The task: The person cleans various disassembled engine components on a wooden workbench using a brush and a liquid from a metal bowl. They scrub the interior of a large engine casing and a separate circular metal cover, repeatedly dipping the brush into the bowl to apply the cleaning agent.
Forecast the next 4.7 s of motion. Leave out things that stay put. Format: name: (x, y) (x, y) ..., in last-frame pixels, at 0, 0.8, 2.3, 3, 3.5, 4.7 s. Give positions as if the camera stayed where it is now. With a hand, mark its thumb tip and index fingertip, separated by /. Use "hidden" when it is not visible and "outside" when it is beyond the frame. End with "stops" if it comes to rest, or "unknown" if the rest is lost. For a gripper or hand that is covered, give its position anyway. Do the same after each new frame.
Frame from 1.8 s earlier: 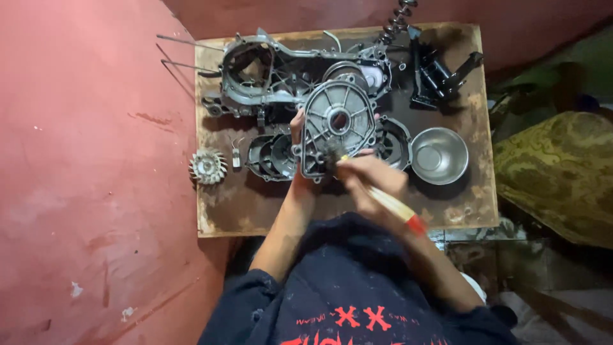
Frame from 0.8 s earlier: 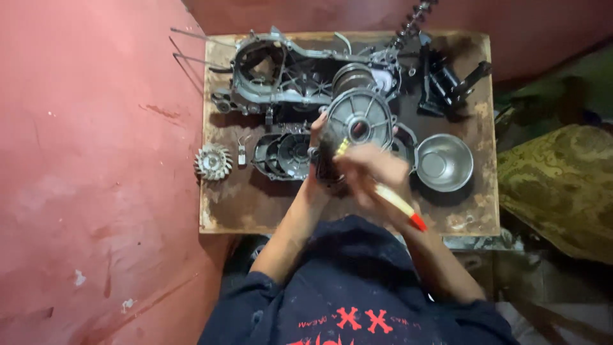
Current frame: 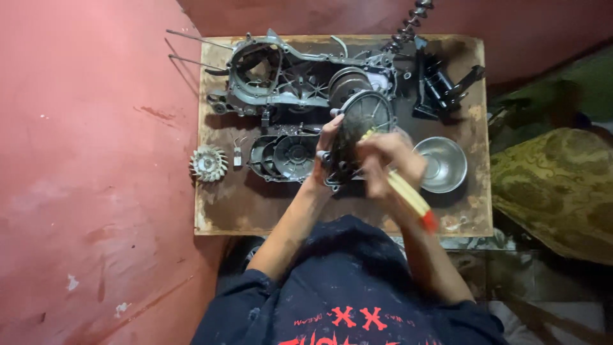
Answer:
wooden paintbrush with red tip: (391, 177) (410, 164) (388, 201) (419, 164) (411, 180) (393, 175)
left hand: (334, 116)/(362, 107) (346, 112)/(370, 116) (345, 114)/(381, 117) (321, 118)/(351, 107) (308, 113)/(359, 96) (320, 133)/(358, 127)
right hand: (371, 147)/(369, 138) (383, 145)/(381, 139) (369, 169)/(365, 159) (387, 147)/(381, 139) (385, 162)/(381, 152) (391, 144)/(384, 133)

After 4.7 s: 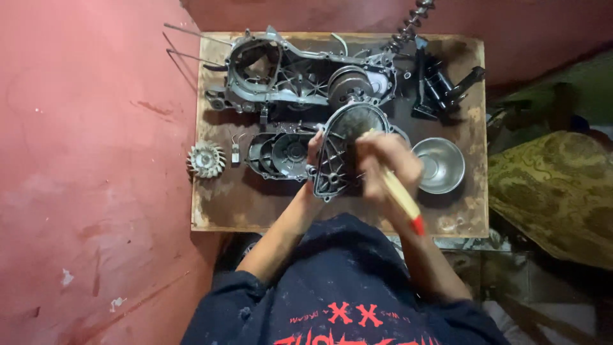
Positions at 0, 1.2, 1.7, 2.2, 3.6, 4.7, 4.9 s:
ribbed gray metal gearbox cover: (348, 147) (353, 148) (355, 148) (346, 141) (346, 135) (357, 163) (367, 174)
wooden paintbrush with red tip: (388, 176) (378, 190) (396, 178) (396, 159) (378, 213) (409, 198) (436, 192)
left hand: (316, 133)/(354, 128) (321, 128)/(361, 132) (329, 131)/(357, 124) (326, 119)/(362, 121) (305, 113)/(357, 96) (347, 133)/(373, 139) (355, 144)/(382, 149)
right hand: (387, 146)/(380, 134) (363, 165)/(359, 150) (382, 150)/(378, 136) (376, 140)/(373, 129) (369, 181)/(363, 171) (394, 173)/(390, 168) (426, 174)/(424, 171)

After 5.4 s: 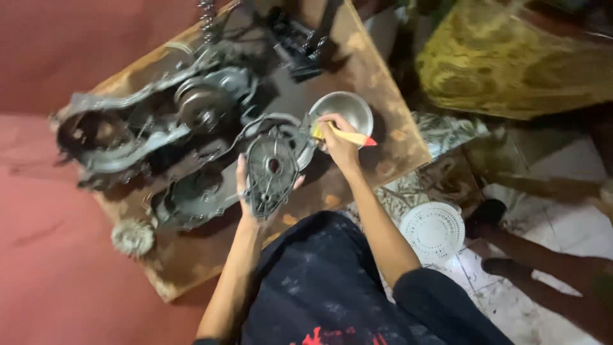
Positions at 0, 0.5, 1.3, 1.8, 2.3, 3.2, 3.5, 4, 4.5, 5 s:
ribbed gray metal gearbox cover: (269, 173) (243, 181) (219, 199) (225, 190) (222, 179) (221, 173) (215, 177) (225, 175) (217, 166) (217, 173)
wooden paintbrush with red tip: (339, 134) (282, 207) (281, 209) (279, 214) (284, 219) (289, 184) (277, 205) (256, 214) (264, 183) (267, 187)
left hand: (237, 158)/(272, 144) (203, 172)/(234, 144) (177, 193)/(222, 169) (180, 181)/(226, 159) (165, 184)/(213, 140) (177, 174)/(215, 139) (173, 174)/(214, 139) (175, 171)/(218, 140) (175, 163)/(206, 135) (171, 173)/(200, 148)
right hand: (321, 122)/(318, 121) (253, 208)/(241, 202) (251, 207)/(252, 182) (243, 211)/(250, 203) (249, 212)/(256, 208) (258, 166)/(264, 157) (251, 179)/(257, 169) (220, 201)/(223, 191) (224, 168)/(231, 156) (229, 172)/(231, 162)

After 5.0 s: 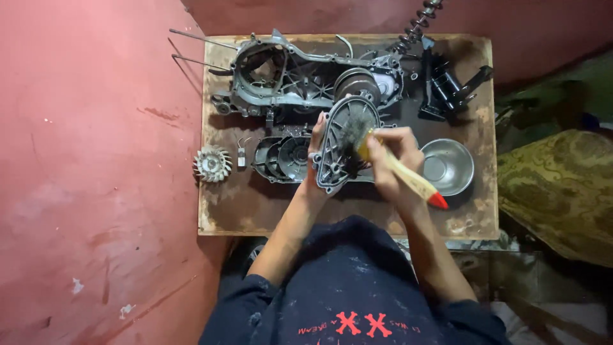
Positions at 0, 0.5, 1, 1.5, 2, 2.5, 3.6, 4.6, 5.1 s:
ribbed gray metal gearbox cover: (346, 141) (351, 138) (347, 142) (351, 138) (358, 140) (357, 136) (355, 134) (361, 133) (363, 133)
wooden paintbrush with red tip: (393, 168) (396, 170) (385, 178) (386, 183) (399, 179) (403, 170) (401, 168) (414, 154) (418, 155)
left hand: (314, 122)/(348, 116) (319, 115)/(352, 108) (318, 116)/(353, 109) (322, 113)/(354, 110) (330, 109)/(364, 108) (335, 109)/(369, 112) (332, 112)/(360, 106) (337, 106)/(368, 99) (332, 112)/(361, 100)
right hand: (371, 141)/(377, 135) (369, 147)/(376, 141) (356, 166)/(372, 159) (357, 172)/(369, 164) (371, 167)/(383, 159) (378, 151)/(392, 145) (374, 148)/(389, 140) (390, 131)/(404, 125) (390, 143)/(400, 136)

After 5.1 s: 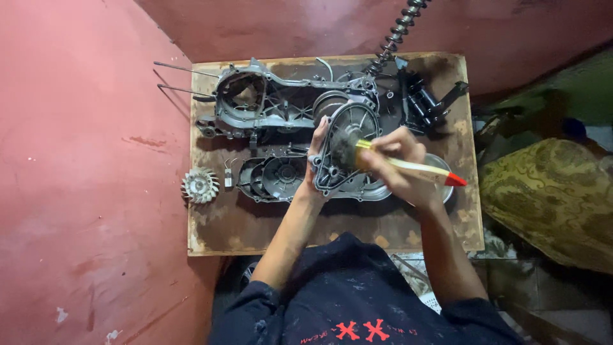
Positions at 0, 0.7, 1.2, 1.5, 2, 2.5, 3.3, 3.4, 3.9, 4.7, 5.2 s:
ribbed gray metal gearbox cover: (345, 147) (346, 146) (341, 142) (339, 142) (337, 147) (341, 147) (345, 151) (346, 154) (325, 175) (332, 165) (331, 166)
wooden paintbrush with red tip: (395, 165) (397, 162) (382, 162) (386, 159) (377, 172) (379, 182) (383, 182) (394, 177) (410, 181) (374, 176) (358, 193)
left hand: (314, 128)/(340, 115) (322, 123)/(350, 120) (315, 130)/(328, 113) (312, 120)/(343, 114) (311, 125)/(338, 116) (313, 133)/(326, 118) (321, 126)/(353, 125) (321, 126)/(353, 125) (306, 149)/(335, 147) (308, 144)/(340, 143) (306, 146)/(339, 141)
right hand: (368, 154)/(377, 147) (372, 142)/(385, 136) (355, 152)/(366, 141) (361, 141)/(372, 135) (351, 166)/(360, 160) (351, 176)/(362, 163) (356, 172)/(369, 163) (375, 157)/(387, 157) (410, 176)/(416, 175) (342, 175)/(348, 169) (343, 172)/(348, 164)

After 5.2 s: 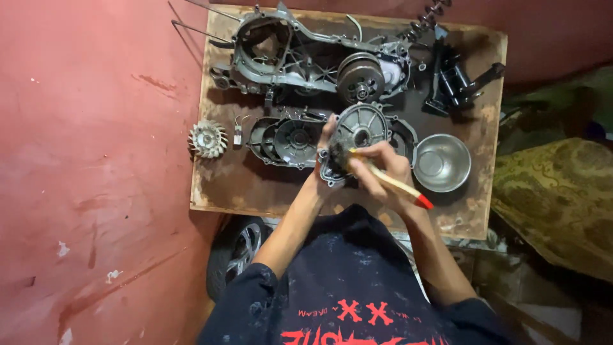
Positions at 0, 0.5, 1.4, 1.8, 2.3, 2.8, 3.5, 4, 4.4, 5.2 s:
ribbed gray metal gearbox cover: (354, 142) (358, 140) (357, 131) (351, 130) (350, 132) (355, 131) (355, 133) (358, 133) (361, 133) (368, 131)
wooden paintbrush with red tip: (379, 175) (377, 181) (410, 168) (390, 195) (396, 190) (403, 180) (405, 165) (408, 154) (386, 185) (395, 193)
left hand: (331, 117)/(367, 116) (333, 113)/(367, 121) (326, 110)/(364, 104) (310, 114)/(363, 100) (310, 110)/(364, 95) (319, 111)/(360, 95) (322, 113)/(362, 102) (316, 137)/(341, 108) (326, 116)/(357, 111) (341, 113)/(363, 100)
right hand: (367, 150)/(373, 142) (361, 152)/(371, 142) (381, 153)/(385, 151) (373, 167)/(380, 161) (387, 156)/(395, 153) (396, 144)/(405, 142) (403, 130)/(409, 120) (406, 119)/(412, 112) (372, 151)/(379, 140) (366, 169)/(378, 161)

